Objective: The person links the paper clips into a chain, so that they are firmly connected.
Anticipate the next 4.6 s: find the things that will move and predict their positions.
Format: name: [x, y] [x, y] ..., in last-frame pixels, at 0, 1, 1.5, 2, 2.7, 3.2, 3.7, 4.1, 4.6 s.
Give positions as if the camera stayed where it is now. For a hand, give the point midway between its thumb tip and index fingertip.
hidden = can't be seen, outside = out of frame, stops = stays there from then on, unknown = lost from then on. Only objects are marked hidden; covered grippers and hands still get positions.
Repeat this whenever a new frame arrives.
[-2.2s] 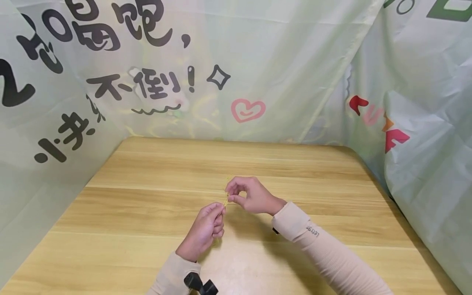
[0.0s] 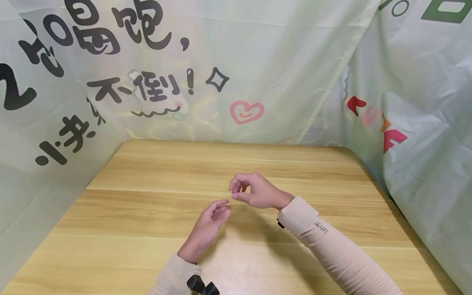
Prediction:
yellow paper clip chain: [229, 202] [228, 218] stops
right hand: [235, 196] [230, 197] [238, 192] [235, 198] [248, 202] [248, 198] [255, 199] [253, 201] [246, 200]

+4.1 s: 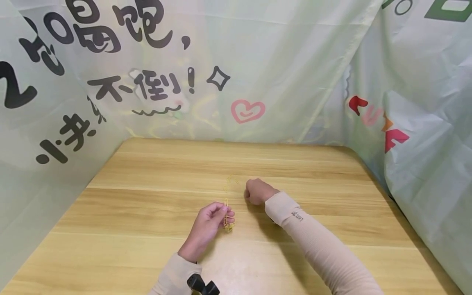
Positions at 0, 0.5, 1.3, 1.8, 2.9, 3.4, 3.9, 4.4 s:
right hand: [254, 200] [247, 199] [242, 196] [241, 196] [242, 195] [243, 195] [241, 195] [240, 198]

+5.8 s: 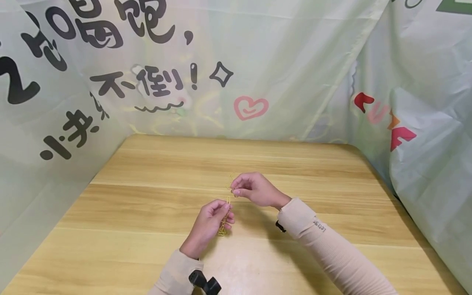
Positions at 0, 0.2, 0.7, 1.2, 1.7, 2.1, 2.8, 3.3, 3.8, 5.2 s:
right hand: [236, 193] [235, 193] [234, 197] [234, 200] [236, 191] [233, 195] [229, 191] [235, 189] [238, 188] [239, 180]

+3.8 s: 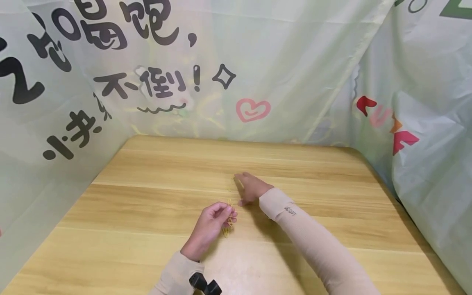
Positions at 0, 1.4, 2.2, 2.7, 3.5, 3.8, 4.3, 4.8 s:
yellow paper clip: hidden hidden hidden hidden [255, 172] [252, 178] [255, 178] [246, 185]
right hand: [240, 190] [240, 182] [240, 191] [249, 173] [259, 168] [259, 173] [259, 175] [250, 183]

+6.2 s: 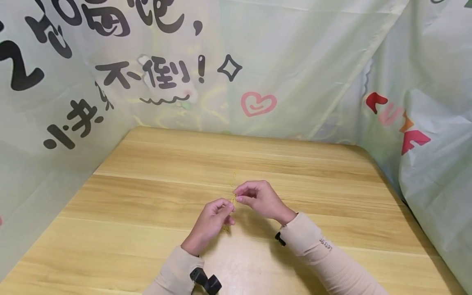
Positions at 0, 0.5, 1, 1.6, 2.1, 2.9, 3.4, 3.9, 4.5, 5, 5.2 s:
right hand: [239, 198] [240, 199] [241, 199] [242, 191] [237, 199] [246, 176] [243, 176] [243, 177] [252, 181] stops

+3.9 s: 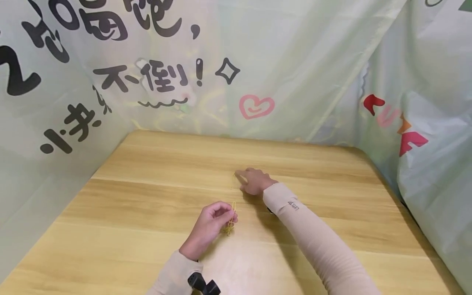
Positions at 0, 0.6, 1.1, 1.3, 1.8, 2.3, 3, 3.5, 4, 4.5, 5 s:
yellow paper clip: [235, 175] hidden hidden hidden [244, 183] [248, 183] [254, 184] [253, 185] [247, 186] [243, 191] [245, 195]
right hand: [242, 180] [250, 183] [250, 183] [251, 186] [249, 184] [251, 185] [254, 188] [254, 189] [249, 189] [250, 195] [246, 200]

